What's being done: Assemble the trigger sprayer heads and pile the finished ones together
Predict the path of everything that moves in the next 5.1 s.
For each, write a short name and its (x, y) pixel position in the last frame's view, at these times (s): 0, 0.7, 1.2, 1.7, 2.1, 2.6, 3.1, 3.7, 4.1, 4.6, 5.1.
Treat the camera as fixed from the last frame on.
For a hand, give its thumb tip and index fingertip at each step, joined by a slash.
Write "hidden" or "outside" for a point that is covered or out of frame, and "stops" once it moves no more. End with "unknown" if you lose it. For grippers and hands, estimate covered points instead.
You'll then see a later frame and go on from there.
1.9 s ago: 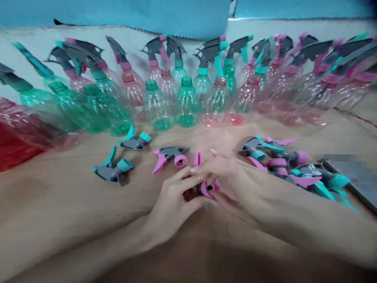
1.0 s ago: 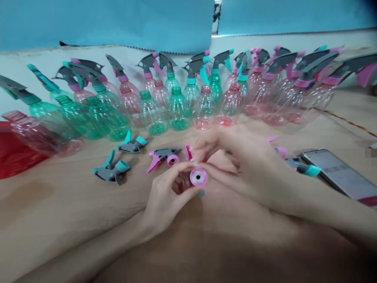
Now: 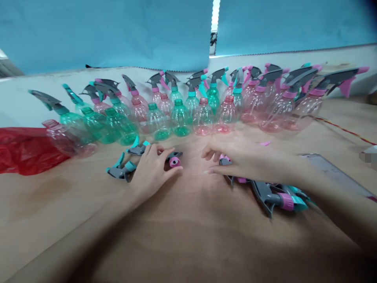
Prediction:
pink and grey trigger sprayer head: (171, 160) (181, 171) (184, 173) (183, 175) (183, 174) (185, 177) (186, 175) (188, 180) stops
left hand: (180, 166)/(175, 151) (191, 172)/(191, 163) (196, 172)/(189, 163) (195, 177)/(189, 164) (195, 177)/(188, 165) (194, 181)/(189, 169) (195, 180)/(191, 166) (198, 185)/(193, 177) (203, 190)/(197, 181) (199, 186)/(196, 171) (199, 186)/(195, 172)
right hand: (211, 169)/(208, 161) (203, 169)/(199, 169) (198, 174)/(193, 172) (194, 175)/(189, 176) (195, 171)/(192, 173) (195, 171)/(189, 175) unknown

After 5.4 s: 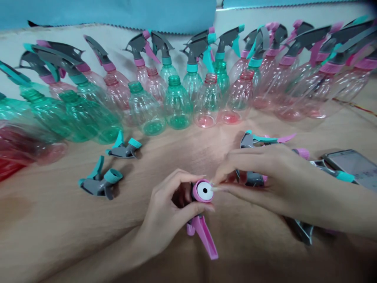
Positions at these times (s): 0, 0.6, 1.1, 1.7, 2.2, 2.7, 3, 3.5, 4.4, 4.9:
pink and grey trigger sprayer head: (200, 201) (201, 206) (204, 210) (203, 206) (215, 200) (247, 187) (278, 184) (239, 166) stops
teal and grey trigger sprayer head: (99, 184) (99, 184) (99, 184) (99, 184) (99, 184) (99, 184) (99, 184) (99, 184) (109, 191) (176, 205)
teal and grey trigger sprayer head: (124, 149) (124, 149) (124, 149) (124, 149) (124, 149) (124, 149) (124, 149) (124, 149) (123, 157) (195, 183)
left hand: (213, 208)/(204, 187) (216, 214)/(207, 190) (222, 220)/(210, 198) (217, 211)/(207, 190) (221, 200)/(213, 173) (254, 190)/(242, 165) (303, 172)/(289, 142) (211, 180)/(211, 173) (125, 193)/(117, 189) (192, 213)/(187, 197)
right hand: (221, 189)/(216, 195) (227, 194)/(210, 185) (225, 201)/(216, 197) (218, 191)/(207, 181) (245, 185)/(236, 184) (277, 186)/(246, 148) (335, 150)/(299, 103) (255, 175)/(238, 142) (130, 172)/(125, 161) (204, 193)/(203, 185)

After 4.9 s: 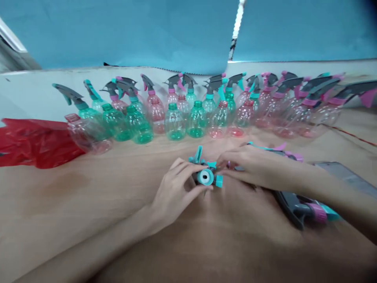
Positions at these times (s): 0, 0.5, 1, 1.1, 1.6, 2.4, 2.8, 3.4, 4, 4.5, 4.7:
teal and grey trigger sprayer head: (201, 176) (224, 168) (219, 166) (220, 166) (221, 165) (218, 162) (220, 165) (224, 170) (226, 173) (222, 167) (223, 167)
teal and grey trigger sprayer head: (211, 171) (221, 154) stops
left hand: (211, 186)/(208, 174) (232, 177)/(225, 167) (223, 175)/(220, 167) (222, 175)/(220, 168) (226, 177)/(222, 166) (223, 175)/(220, 165) (223, 175)/(222, 168) (223, 177)/(225, 173) (223, 178)/(226, 177) (224, 177)/(227, 169) (222, 176)/(225, 167)
right hand: (219, 173)/(217, 171) (240, 171)/(238, 179) (230, 176)/(220, 172) (230, 177)/(219, 171) (228, 184)/(221, 171) (228, 183)/(217, 169) (227, 182)/(222, 172) (226, 184)/(220, 177) (227, 187)/(222, 181) (226, 187)/(231, 181) (229, 178)/(235, 178)

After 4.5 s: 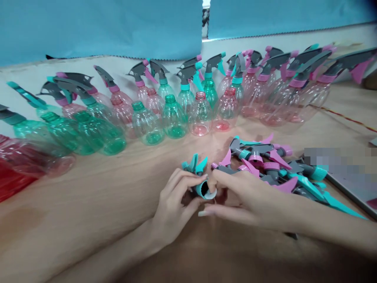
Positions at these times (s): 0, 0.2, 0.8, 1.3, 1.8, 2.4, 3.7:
teal and grey trigger sprayer head: (200, 187) (200, 187) (205, 189) (209, 196) (207, 193) stops
left hand: (206, 194)/(208, 185) (203, 192)/(205, 183) (205, 193)/(209, 183) (213, 204)/(213, 191) (217, 208)/(211, 187) (214, 205)/(211, 186) (217, 208)/(212, 190)
right hand: (206, 211)/(213, 201) (208, 202)/(217, 198) (213, 208)/(226, 187) (212, 212)/(227, 188) (220, 189)/(231, 184) (226, 195)/(219, 189) (227, 193)/(217, 186)

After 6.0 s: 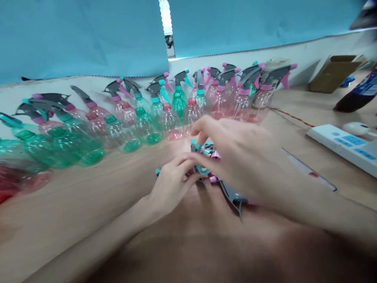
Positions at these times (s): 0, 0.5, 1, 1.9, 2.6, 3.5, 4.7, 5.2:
teal and grey trigger sprayer head: (201, 163) (209, 149) hidden hidden hidden hidden hidden hidden
teal and grey trigger sprayer head: (159, 172) (181, 175) (173, 181) (166, 182) (170, 186) (168, 182) (170, 187) (172, 186)
left hand: (200, 168)/(205, 166) (192, 169)/(195, 163) (181, 189)/(179, 179) (177, 188)/(177, 178) (182, 194)/(180, 184) (180, 192)/(177, 181) (180, 194)/(178, 185) (177, 191)/(177, 187)
right hand: (198, 153)/(199, 143) (215, 151)/(220, 140) (199, 167)/(199, 168) (184, 176)/(182, 180) (180, 186)/(181, 185) (182, 183)/(188, 188) (187, 190)/(166, 170) (180, 188)/(162, 165)

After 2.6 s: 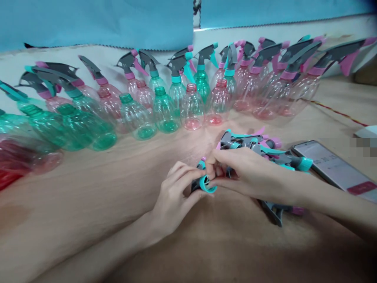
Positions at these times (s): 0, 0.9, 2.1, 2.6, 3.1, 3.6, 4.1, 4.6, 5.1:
teal and grey trigger sprayer head: (204, 182) (202, 176) (203, 182) (204, 181) (203, 179) (201, 176) (195, 176) (194, 178) (202, 179)
left hand: (210, 190)/(209, 179) (208, 188)/(206, 175) (210, 190)/(208, 180) (204, 187)/(206, 182) (204, 187)/(205, 182) (203, 184)/(206, 175) (195, 181)/(199, 177) (200, 181)/(196, 174) (207, 190)/(198, 175)
right hand: (211, 182)/(214, 181) (216, 179)/(228, 187) (221, 187)/(197, 162) (213, 184)/(194, 155) (213, 185)/(199, 165) (218, 179)/(203, 168) (208, 181)/(203, 174) (210, 178)/(204, 168) (200, 196)/(201, 178)

